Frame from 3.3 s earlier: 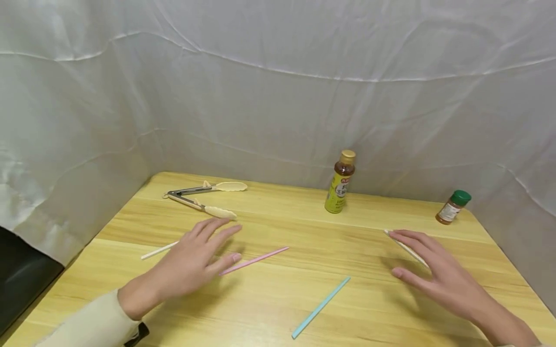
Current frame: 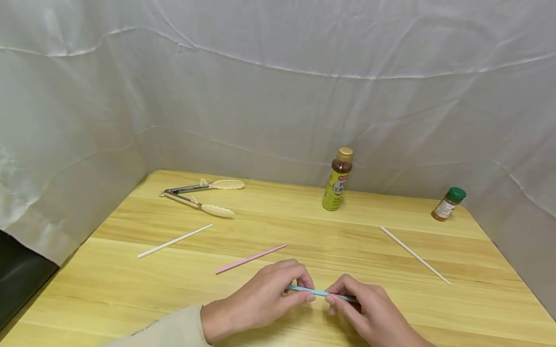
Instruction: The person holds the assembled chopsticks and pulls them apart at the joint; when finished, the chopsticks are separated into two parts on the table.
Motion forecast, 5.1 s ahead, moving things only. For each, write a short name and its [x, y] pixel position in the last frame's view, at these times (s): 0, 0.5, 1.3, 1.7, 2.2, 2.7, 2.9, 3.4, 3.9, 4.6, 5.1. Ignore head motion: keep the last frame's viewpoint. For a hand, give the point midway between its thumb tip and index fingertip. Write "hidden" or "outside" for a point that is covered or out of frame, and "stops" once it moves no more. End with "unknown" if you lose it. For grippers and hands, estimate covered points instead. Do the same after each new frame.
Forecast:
blue chopstick handle half: [303, 289] [303, 290] [281, 269] [258, 265] [262, 272] [268, 272] [271, 272] stops
blue chopstick tip half: [339, 296] [339, 297] [381, 288] [399, 285] [397, 290] [382, 290] [377, 292] stops
left hand: [314, 296] [312, 296] [292, 279] [272, 271] [272, 277] [279, 278] [280, 279] [281, 281] [279, 277] [241, 262] [240, 263]

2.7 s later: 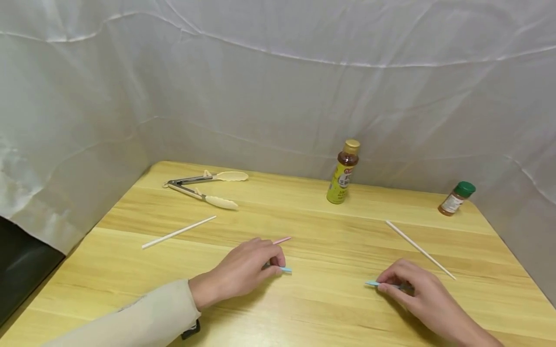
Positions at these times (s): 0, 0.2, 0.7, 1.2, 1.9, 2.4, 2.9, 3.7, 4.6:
pink chopstick handle half: hidden hidden hidden hidden [243, 254] [241, 254] [259, 248] [308, 263] [310, 261]
pink chopstick tip half: [279, 241] [279, 241] [279, 241] [279, 241] [274, 242] [275, 244] [295, 242] [353, 265] [351, 264]
left hand: [283, 271] [284, 272] [285, 274] [283, 271] [245, 255] [244, 256] [261, 248] [307, 264] [318, 265]
right hand: [379, 284] [375, 286] [373, 287] [373, 287] [373, 287] [374, 287] [371, 273] [337, 265] [335, 267]

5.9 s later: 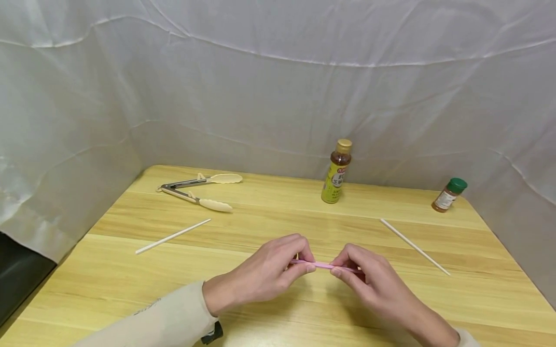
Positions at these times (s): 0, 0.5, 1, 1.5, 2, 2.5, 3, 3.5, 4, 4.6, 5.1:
pink chopstick handle half: [307, 263] [308, 264] [250, 228] [257, 235] [266, 246] [273, 256] stops
pink chopstick tip half: [343, 268] [344, 269] [412, 259] [397, 264] [383, 269] [375, 272] stops
white chopstick handle half: [397, 232] [397, 232] [397, 232] [397, 232] [397, 232] [397, 232] [397, 232] [397, 232] [397, 232] [399, 232] [371, 225]
white chopstick tip half: [433, 261] [433, 261] [433, 261] [433, 261] [433, 261] [433, 261] [433, 261] [433, 261] [433, 261] [428, 251] [406, 242]
left hand: [315, 268] [315, 268] [263, 235] [266, 238] [274, 249] [279, 258] stops
right hand: [334, 271] [336, 271] [398, 260] [385, 262] [373, 267] [368, 271] [366, 273] [376, 266] [421, 248] [428, 249] [406, 244]

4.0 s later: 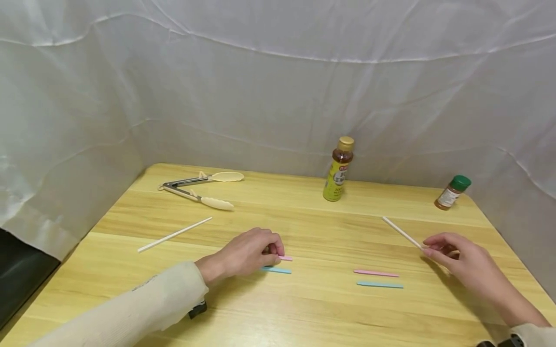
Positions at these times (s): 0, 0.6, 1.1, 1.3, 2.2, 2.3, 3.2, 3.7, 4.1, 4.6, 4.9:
white chopstick handle half: [400, 230] [401, 230] [373, 223] [352, 225] [299, 253] [301, 255] [301, 259] [302, 263] stops
white chopstick tip half: [424, 250] [430, 249] [408, 240] [389, 239] [340, 259] [341, 260] [337, 264] stops
left hand: [283, 259] [282, 259] [284, 258] [285, 253] [310, 257] [310, 258] [309, 263] [309, 267] stops
right hand: [423, 246] [431, 247] [408, 242] [390, 242] [339, 260] [337, 261] [324, 264] [326, 270] [330, 271] stops

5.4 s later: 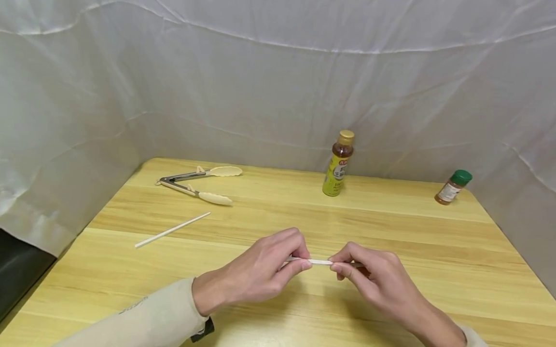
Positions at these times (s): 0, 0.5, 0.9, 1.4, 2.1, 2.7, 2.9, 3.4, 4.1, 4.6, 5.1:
white chopstick handle half: [304, 260] [279, 241] [262, 227] [272, 231] [276, 240] stops
white chopstick tip half: [342, 264] [378, 250] [402, 240] [387, 247] [370, 254] stops
white chopstick handle half: [155, 237] [155, 237] [155, 237] [155, 237] [155, 237] [155, 237] [155, 237] [155, 237] [162, 233] [163, 234] [186, 226]
white chopstick tip half: [192, 221] [192, 221] [192, 221] [192, 221] [192, 221] [192, 221] [192, 221] [192, 220] [193, 220] [196, 223] [221, 216]

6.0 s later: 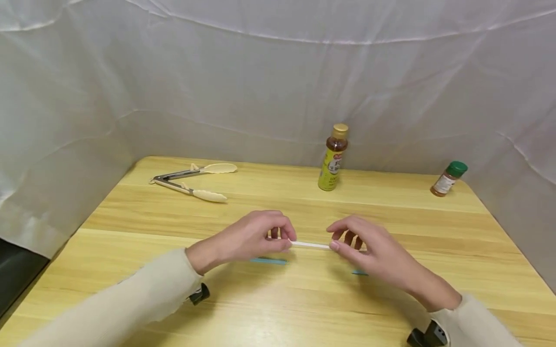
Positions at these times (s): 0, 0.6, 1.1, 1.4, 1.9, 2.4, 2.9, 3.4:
white chopstick handle half: hidden [301, 244] [306, 244] [308, 245] [299, 237] [258, 211] [270, 218] hidden
white chopstick tip half: hidden [344, 249] [345, 250] [347, 251] [350, 245] [385, 231] [374, 233] hidden

